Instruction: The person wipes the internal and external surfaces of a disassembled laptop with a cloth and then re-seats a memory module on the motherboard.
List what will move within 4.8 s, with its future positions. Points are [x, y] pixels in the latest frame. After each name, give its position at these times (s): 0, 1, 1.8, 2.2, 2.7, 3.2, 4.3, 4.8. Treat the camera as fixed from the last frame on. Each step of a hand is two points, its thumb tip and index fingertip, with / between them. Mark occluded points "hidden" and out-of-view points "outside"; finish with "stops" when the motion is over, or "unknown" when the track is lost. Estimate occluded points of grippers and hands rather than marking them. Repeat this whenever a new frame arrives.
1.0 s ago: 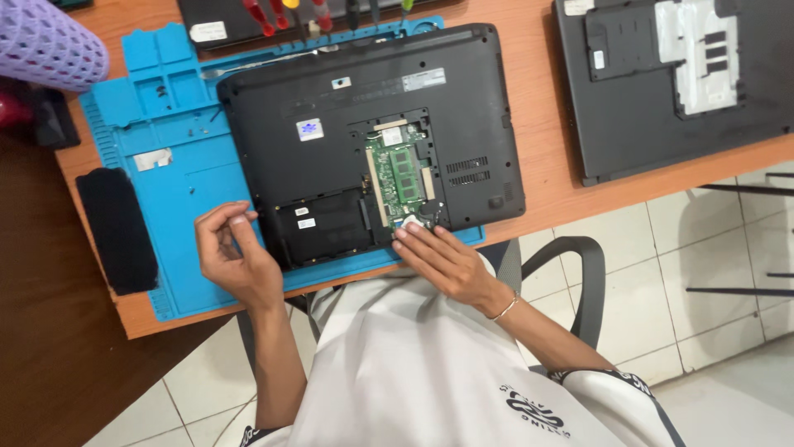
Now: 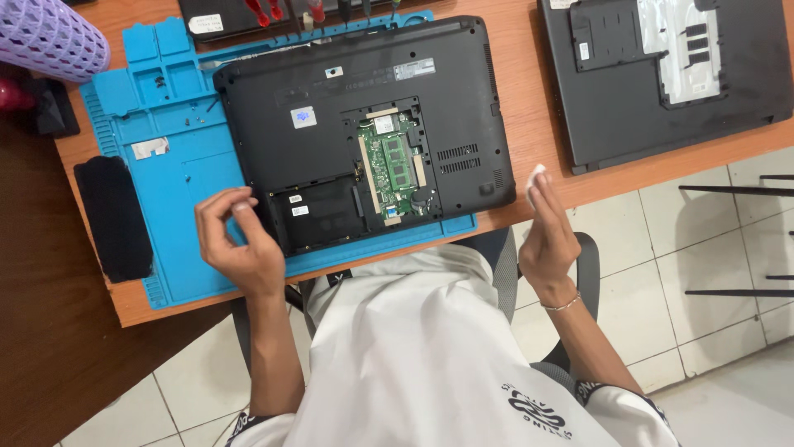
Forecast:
crumpled white wiping cloth: [535, 179] [257, 144] [156, 19] [148, 34] stops
left hand: [240, 202]/[247, 195] [251, 145]/[236, 120] [122, 31]/[116, 2] [241, 100]/[237, 105] [370, 186]/[376, 176] [390, 205]/[393, 193] [390, 203]/[397, 193] [382, 204]/[397, 193]
right hand: [542, 206]/[533, 183] [326, 154]/[302, 125] [261, 63]/[244, 30] [343, 86]/[343, 87] [416, 180]/[412, 168] [422, 210]/[412, 190] [417, 203]/[411, 188] [423, 205]/[414, 192]

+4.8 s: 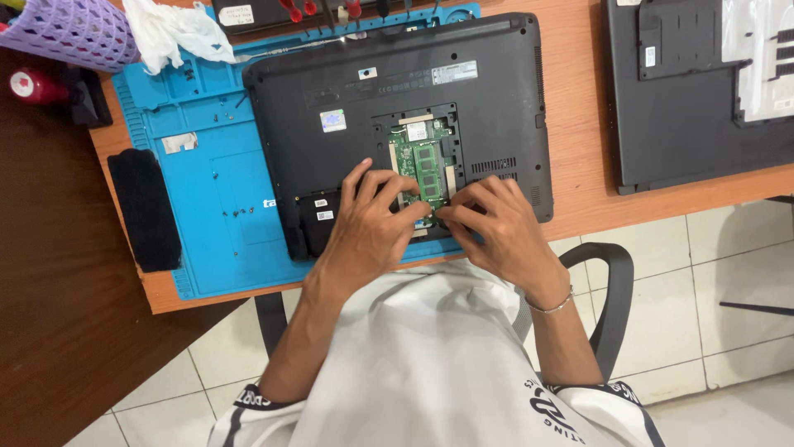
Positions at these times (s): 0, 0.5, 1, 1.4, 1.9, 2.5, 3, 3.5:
left hand: [408, 223]/[424, 213] [429, 214]/[421, 210] [426, 209]/[421, 200] [428, 219]/[428, 214] [423, 218]/[429, 214] [411, 220]/[427, 219] [411, 223]/[423, 219] [402, 218]/[418, 217]

